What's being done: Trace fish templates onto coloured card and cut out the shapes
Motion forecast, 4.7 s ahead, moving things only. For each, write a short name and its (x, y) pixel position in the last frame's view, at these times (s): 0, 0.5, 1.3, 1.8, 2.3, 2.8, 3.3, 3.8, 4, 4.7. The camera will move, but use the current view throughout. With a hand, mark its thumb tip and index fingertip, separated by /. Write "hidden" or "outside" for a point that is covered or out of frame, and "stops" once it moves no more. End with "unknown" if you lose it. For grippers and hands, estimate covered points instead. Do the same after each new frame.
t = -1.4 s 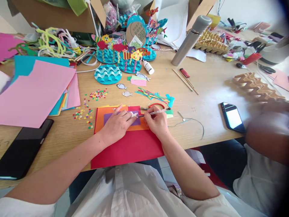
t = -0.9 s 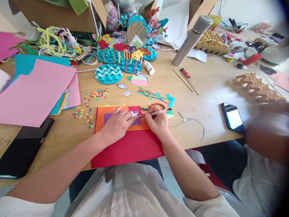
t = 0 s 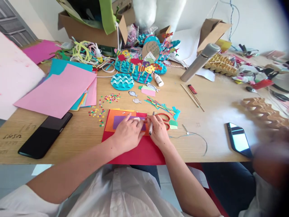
clear pen with black tip: (152, 123) (152, 119) (141, 106) (140, 106) (139, 108) (138, 109) (140, 109) (149, 123) (149, 123) (148, 125)
left hand: (143, 132)/(144, 123) (145, 135)/(140, 126) (144, 136)/(140, 131) (143, 136)/(140, 133) (144, 136)/(140, 131) (143, 136)/(140, 132) (144, 136)/(140, 132) (142, 134)/(139, 131) (142, 135)/(139, 129) (141, 135)/(140, 125)
right hand: (148, 121)/(144, 123) (143, 114)/(138, 108) (131, 106)/(133, 116) (132, 106)/(133, 116) (130, 108)/(132, 117) (131, 110)/(134, 119) (133, 109)/(136, 119) (144, 120)/(141, 119) (144, 122)/(140, 120) (143, 123)/(139, 122)

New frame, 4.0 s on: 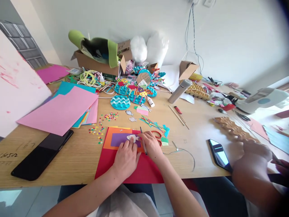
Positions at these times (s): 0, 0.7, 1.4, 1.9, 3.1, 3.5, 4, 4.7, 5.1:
clear pen with black tip: (144, 140) (143, 142) (150, 109) (145, 114) (142, 136) (141, 137) (157, 135) (147, 145) (143, 145)
white paper fish template: (133, 138) (132, 139) (149, 100) (142, 105) (145, 107) stops
purple card: (124, 139) (124, 139) (124, 139) (124, 139) (126, 139) (126, 140) (137, 138) (132, 145) (131, 145)
left hand: (138, 151)/(135, 146) (137, 151)/(136, 142) (137, 150)/(135, 139) (136, 150)/(134, 146) (131, 151)/(129, 146) (123, 154)/(122, 146) (121, 154)/(121, 141) (125, 156)/(126, 149) (125, 157)/(126, 150)
right hand: (139, 139)/(136, 137) (139, 140)/(136, 139) (151, 108)/(148, 108) (143, 112)/(142, 110) (137, 139)/(135, 135) (137, 139)/(133, 136) (148, 134)/(145, 131) (140, 148)/(138, 139) (137, 148)/(136, 141)

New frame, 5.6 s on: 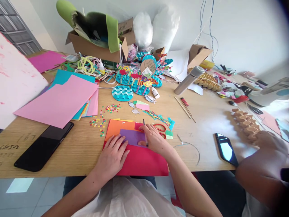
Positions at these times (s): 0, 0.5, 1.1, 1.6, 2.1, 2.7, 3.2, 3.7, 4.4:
clear pen with black tip: (145, 133) (144, 131) (147, 131) (148, 132) (156, 128) (138, 137) (138, 137) (138, 137) hidden
purple card: (134, 137) (134, 137) (134, 138) (130, 136) (125, 129) (120, 125) (124, 122) (126, 122) (128, 123)
orange card: (117, 129) (117, 129) (117, 129) (118, 127) (110, 131) (104, 131) (107, 129) (108, 130) (110, 132)
red-handled scissors: (158, 129) (158, 129) (158, 129) (158, 129) (158, 129) (156, 130) (150, 145) (142, 144) (138, 142)
left hand: (127, 150)/(128, 142) (127, 150)/(127, 142) (127, 150)/(127, 142) (119, 135)/(116, 118) (117, 127)/(110, 127) (112, 124)/(106, 123) (116, 122)/(110, 122) (117, 122)/(110, 121) (118, 122)/(108, 124)
right hand: (139, 141)/(139, 131) (139, 142)/(139, 131) (142, 134)/(141, 130) (142, 133)/(142, 132) (150, 127)/(147, 126) (161, 132)/(156, 130) (140, 142)/(146, 143) (132, 144)/(144, 145) (130, 142)/(139, 144)

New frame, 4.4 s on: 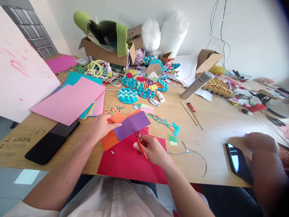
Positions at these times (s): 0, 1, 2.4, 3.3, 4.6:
purple card: (131, 125) (135, 126) (135, 131) (132, 134) (119, 145)
orange card: (113, 133) (119, 147) stops
red-handled scissors: (140, 145) (141, 149) (144, 148) (145, 146) (155, 131)
left hand: (122, 124)/(112, 125) (133, 128)/(131, 126) (137, 134)/(136, 130) (137, 133)/(135, 136) (121, 142)/(122, 145)
right hand: (132, 145)/(141, 148) (133, 149)/(141, 151) (135, 144)/(143, 151) (135, 145)/(142, 151) (155, 133)/(155, 132)

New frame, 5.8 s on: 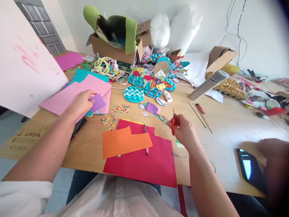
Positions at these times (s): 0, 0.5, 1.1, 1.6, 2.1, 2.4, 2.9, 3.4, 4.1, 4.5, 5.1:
purple card: (97, 102) (91, 106) stops
orange card: (124, 142) (125, 139) (125, 138) (125, 138) (126, 138) (127, 139) (127, 138) (145, 135) (137, 143) (136, 144) (135, 145)
red-handled scissors: (174, 122) (155, 171) (148, 169) (146, 166) (143, 165) (141, 164) (141, 163) (146, 167) (152, 173) (151, 171) (149, 168)
left hand: (93, 100)/(96, 95) (136, 154)/(135, 150) (131, 149)/(131, 150) (131, 152)/(130, 151) (130, 151)/(132, 152) (131, 152)/(133, 151) (132, 152)/(135, 149) (122, 132)/(117, 111) (136, 139)/(143, 125) (137, 143)/(144, 127) (137, 142)/(144, 128)
right hand: (167, 122)/(173, 123) (144, 166)/(152, 176) (140, 156)/(141, 177) (140, 153)/(141, 175) (133, 155)/(137, 171) (132, 155)/(134, 170) (134, 154)/(135, 168) (134, 167)/(143, 175) (139, 174)/(151, 182) (140, 170)/(148, 179) (139, 168)/(148, 176)

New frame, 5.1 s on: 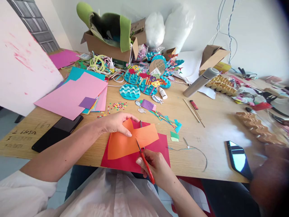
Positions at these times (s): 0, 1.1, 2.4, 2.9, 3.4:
orange card: (131, 139) (125, 143) (118, 141) (113, 150) (111, 146)
red-handled scissors: (144, 159) (141, 156) (154, 140) (139, 121) hidden
left hand: (132, 136)/(139, 123) (133, 139)/(141, 126) (127, 134)/(133, 121) (124, 143)/(138, 124) (120, 144)/(134, 124)
right hand: (134, 160)/(143, 167) (130, 155)/(137, 160) (140, 144)/(145, 141) (131, 130)/(133, 124) unknown

